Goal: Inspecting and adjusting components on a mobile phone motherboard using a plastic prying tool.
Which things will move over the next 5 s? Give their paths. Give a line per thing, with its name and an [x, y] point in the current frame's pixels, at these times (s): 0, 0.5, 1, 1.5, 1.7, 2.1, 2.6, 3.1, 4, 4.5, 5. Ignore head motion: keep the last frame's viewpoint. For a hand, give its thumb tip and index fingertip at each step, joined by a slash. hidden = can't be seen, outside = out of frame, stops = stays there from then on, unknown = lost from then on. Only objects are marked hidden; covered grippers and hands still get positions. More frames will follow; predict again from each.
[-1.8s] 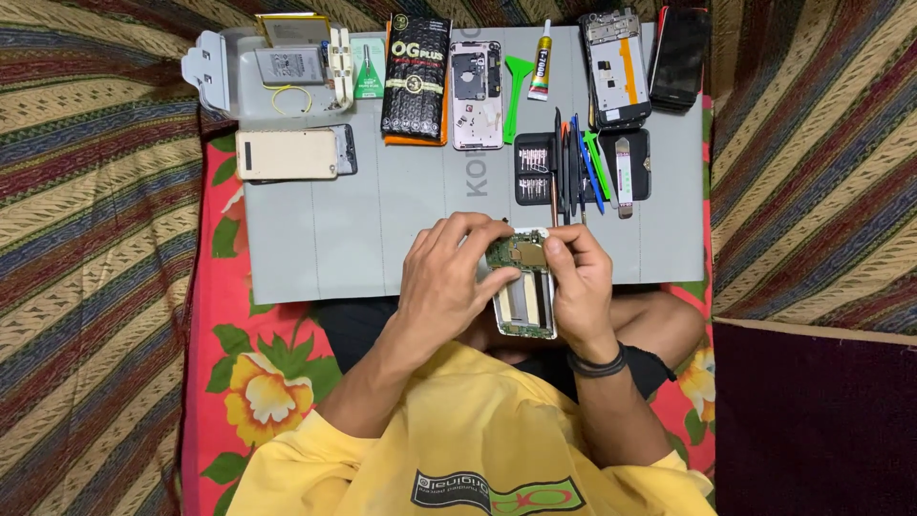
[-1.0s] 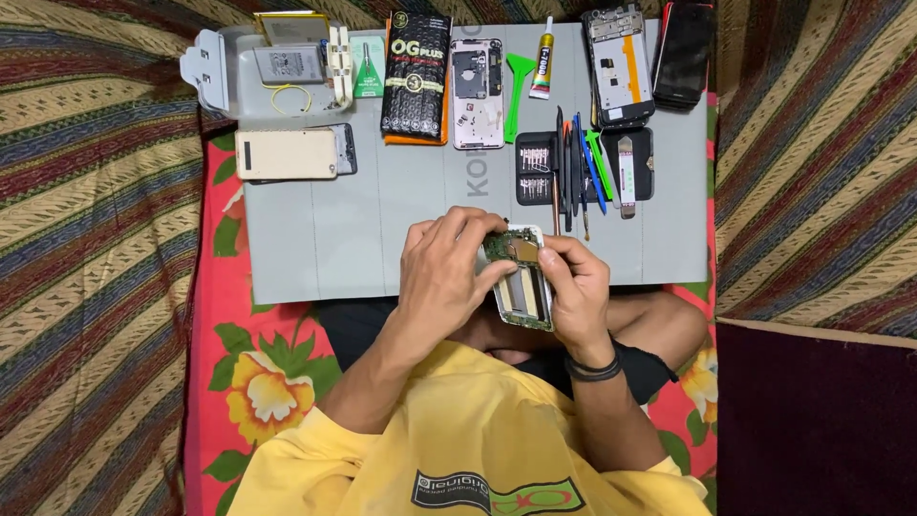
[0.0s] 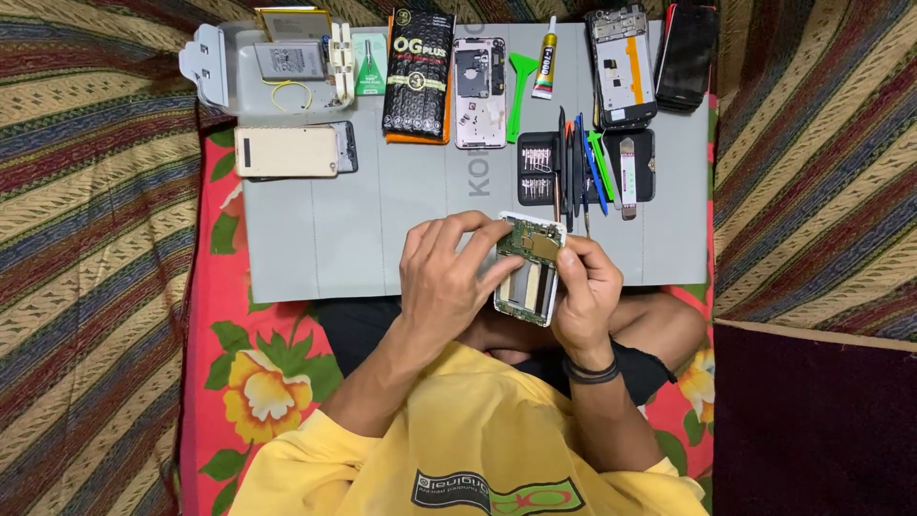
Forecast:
white phone frame: [529, 271] [531, 268] [533, 266] [532, 263] [531, 263] [530, 262] [528, 263] [517, 248] [525, 261] [525, 259] [530, 247]
green motherboard: [529, 242] [531, 240] [531, 239] [530, 240] [527, 240] [522, 238] [519, 239] [510, 243] [507, 233] [506, 232] [530, 214]
left hand: [522, 259]/[509, 226] [521, 252]/[511, 221] [521, 249]/[513, 212] [524, 243]/[516, 216] [524, 245]/[511, 215] [523, 246]/[505, 213] [519, 247]/[503, 212] [509, 242]/[494, 210] [510, 251]/[487, 217] [511, 250]/[485, 216] [513, 242]/[493, 193]
right hand: [564, 253]/[552, 241] [563, 249]/[552, 236] [562, 251]/[552, 239] [556, 252]/[551, 241] [552, 251]/[548, 241] [549, 248]/[544, 237] [547, 248]/[542, 236] [513, 275]/[521, 236] [525, 259]/[528, 229] [524, 258]/[526, 227] [545, 244]/[551, 208]

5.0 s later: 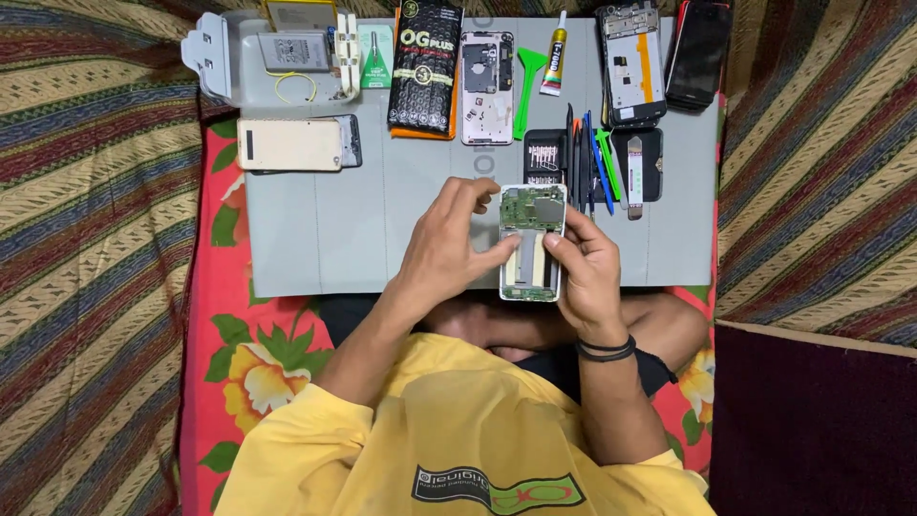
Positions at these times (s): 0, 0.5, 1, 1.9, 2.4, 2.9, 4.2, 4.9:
white phone frame: [532, 244] [523, 249] [524, 262] [526, 262] [528, 266] [520, 268] [516, 271] [515, 277]
green motherboard: [532, 211] [536, 213] [539, 231] [542, 227] [546, 227] [532, 233] [534, 250] [535, 252]
left hand: [514, 239]/[494, 190] [507, 247]/[504, 211] [504, 234]/[503, 212] [507, 259]/[527, 229] [502, 263]/[530, 239] [510, 271]/[534, 253] [510, 278]/[539, 220] [509, 275]/[537, 225]
right hand: [546, 241]/[552, 205] [547, 245]/[562, 203] [542, 264]/[573, 211] [545, 260]/[574, 208] [558, 258]/[592, 202] [541, 258]/[573, 203] [528, 261]/[554, 226] [531, 263]/[554, 231]

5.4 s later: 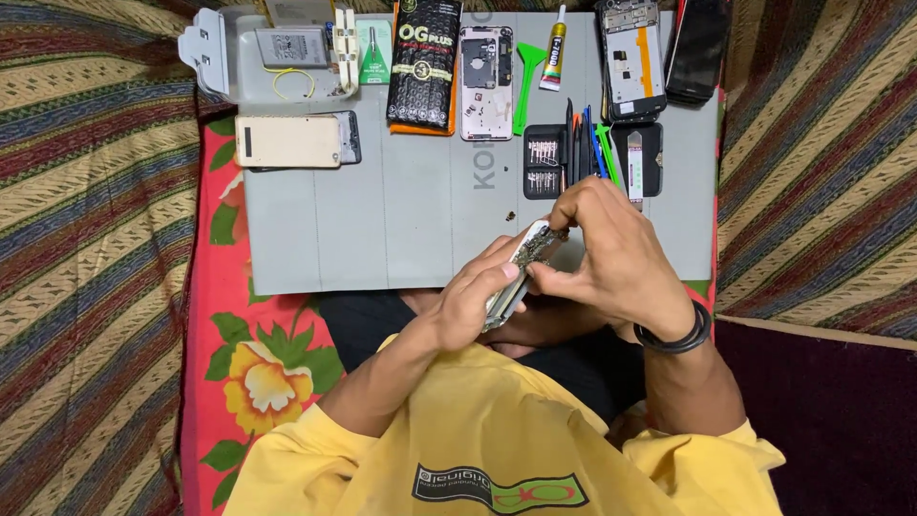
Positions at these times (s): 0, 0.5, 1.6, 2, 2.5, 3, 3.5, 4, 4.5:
green motherboard: [536, 248] [534, 238] [536, 238] [531, 235] [525, 229] [529, 238] [529, 235] [525, 226] [531, 231]
left hand: [510, 270]/[539, 225] [502, 261]/[533, 232] [484, 254]/[520, 248] [483, 255]/[524, 248] [486, 251]/[527, 228] [492, 256]/[530, 237] [493, 249]/[532, 223] [490, 246]/[523, 214] [494, 249]/[529, 216]
right hand: [532, 264]/[557, 227] [530, 259]/[547, 215] [541, 274]/[575, 213] [543, 266]/[586, 213] [537, 248]/[566, 206] [540, 263]/[575, 219] [556, 239]/[573, 216] [567, 224]/[566, 201] [566, 213]/[568, 209]

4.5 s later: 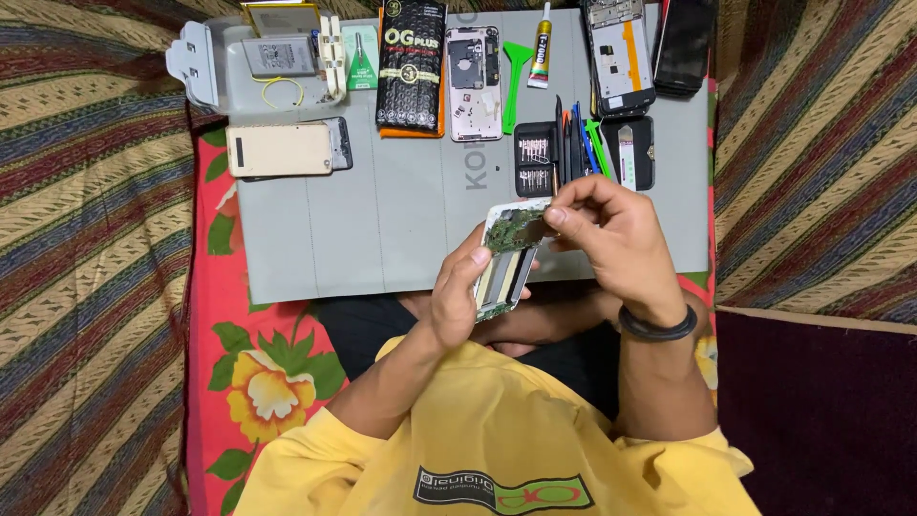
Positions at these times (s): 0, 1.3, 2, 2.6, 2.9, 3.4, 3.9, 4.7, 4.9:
white phone frame: [509, 261] [496, 259] [490, 245] [489, 243] [487, 243] [496, 248] [512, 262] stops
green motherboard: [519, 229] [503, 243] [496, 256] [496, 257] [495, 257] [501, 258] [516, 229] stops
left hand: [482, 249]/[516, 214] [450, 216]/[517, 233] [475, 246]/[493, 203] [479, 251]/[488, 203] [476, 239]/[490, 200] [459, 224]/[497, 211] [473, 231]/[521, 211] [495, 249]/[497, 211] [492, 244]/[503, 219]
right hand: [552, 210]/[554, 206] [541, 245]/[557, 236] [522, 263]/[524, 266] [520, 273]/[525, 265] [520, 276]/[524, 260] [525, 274]/[529, 258] [561, 217]/[552, 215] [549, 213]/[543, 212] [545, 215]/[539, 214]

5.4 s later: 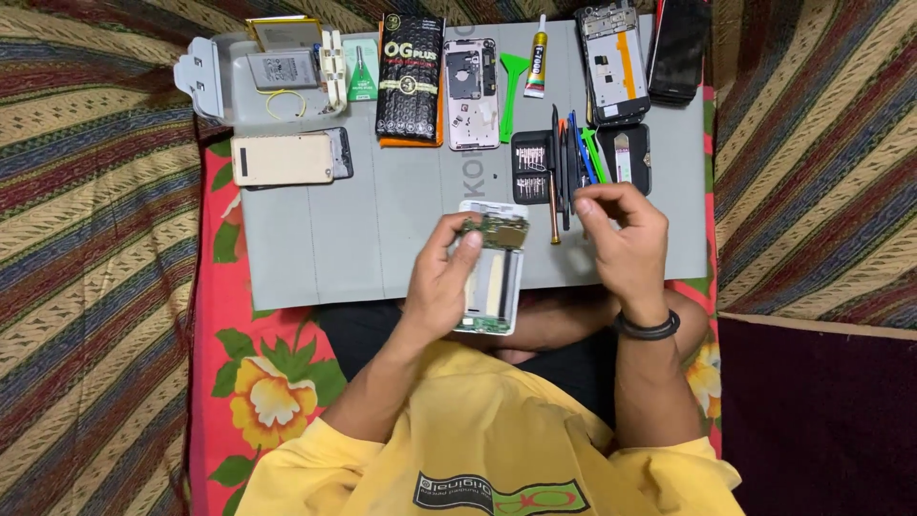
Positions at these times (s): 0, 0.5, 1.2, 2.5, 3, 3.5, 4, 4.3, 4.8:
white phone frame: [490, 269] [446, 265] [467, 272] [496, 278] [501, 280] [506, 303] [502, 301] [496, 301] [463, 280]
green motherboard: [496, 231] [449, 228] [474, 234] [504, 245] [508, 248] [515, 260] [511, 255] [503, 249] [463, 237]
tiny dark phone component: hidden [501, 225] hidden [540, 227] [542, 233] [547, 237] hidden hidden hidden
left hand: [475, 234]/[488, 220] [429, 234]/[441, 223] [454, 237]/[470, 225] [482, 248]/[499, 231] [491, 250]/[502, 235] [504, 256]/[519, 248] [496, 255]/[511, 251] [484, 245]/[497, 249] [452, 237]/[465, 234]
right hand: [581, 206]/[577, 199] [511, 233]/[503, 221] [568, 208]/[568, 206] [544, 225]/[544, 230] [548, 229]/[560, 244] [553, 236]/[570, 246] [577, 237]/[582, 238] [584, 221]/[588, 217] [504, 209]/[499, 202]

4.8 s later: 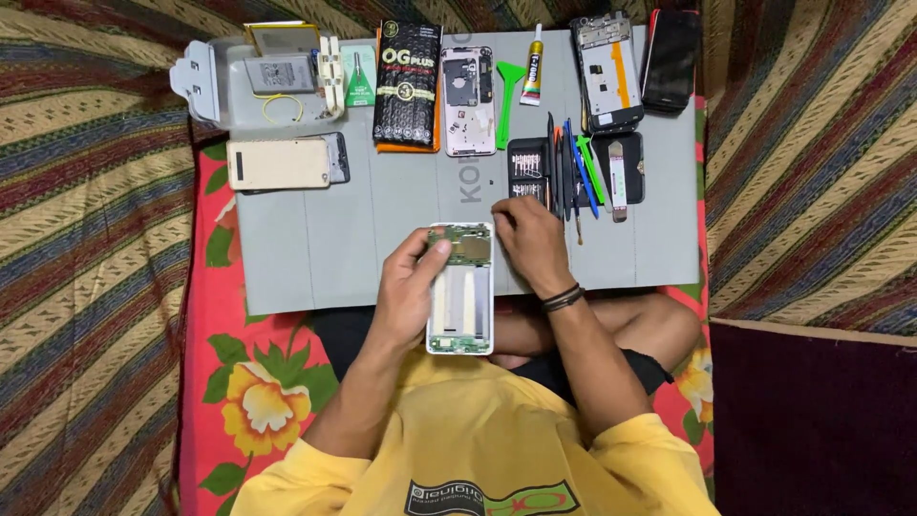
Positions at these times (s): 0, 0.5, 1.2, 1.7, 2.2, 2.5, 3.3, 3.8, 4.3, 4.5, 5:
white phone frame: [460, 288] [467, 282] [490, 289] [506, 292] [490, 287] [504, 294] [492, 294] [466, 293] [483, 296] [483, 297] [500, 301]
green motherboard: [460, 245] [468, 239] [499, 248] [518, 250] [499, 243] [514, 250] [501, 252] [471, 250] [491, 254] [490, 255] [511, 258]
blue plastic prying tool: [583, 175] [583, 175] [583, 175] [584, 160] [614, 171] [649, 193] [618, 178] [585, 161] stops
left hand: [449, 245]/[462, 242] [458, 241]/[470, 238] [486, 250]/[498, 244] [504, 251]/[518, 244] [485, 248]/[499, 240] [499, 252]/[512, 245] [486, 254]/[498, 247] [459, 252]/[472, 250] [478, 255]/[491, 255] [478, 255]/[490, 254] [500, 260]/[512, 255]
right hand: [501, 216]/[496, 209] [585, 192]/[586, 183] [582, 180]/[588, 175] [585, 174]/[595, 178] [609, 190]/[623, 174] [639, 199]/[652, 176] [611, 170]/[616, 162] [605, 151]/[613, 144] [601, 210]/[612, 202] [606, 208]/[615, 202] [608, 205]/[615, 195]

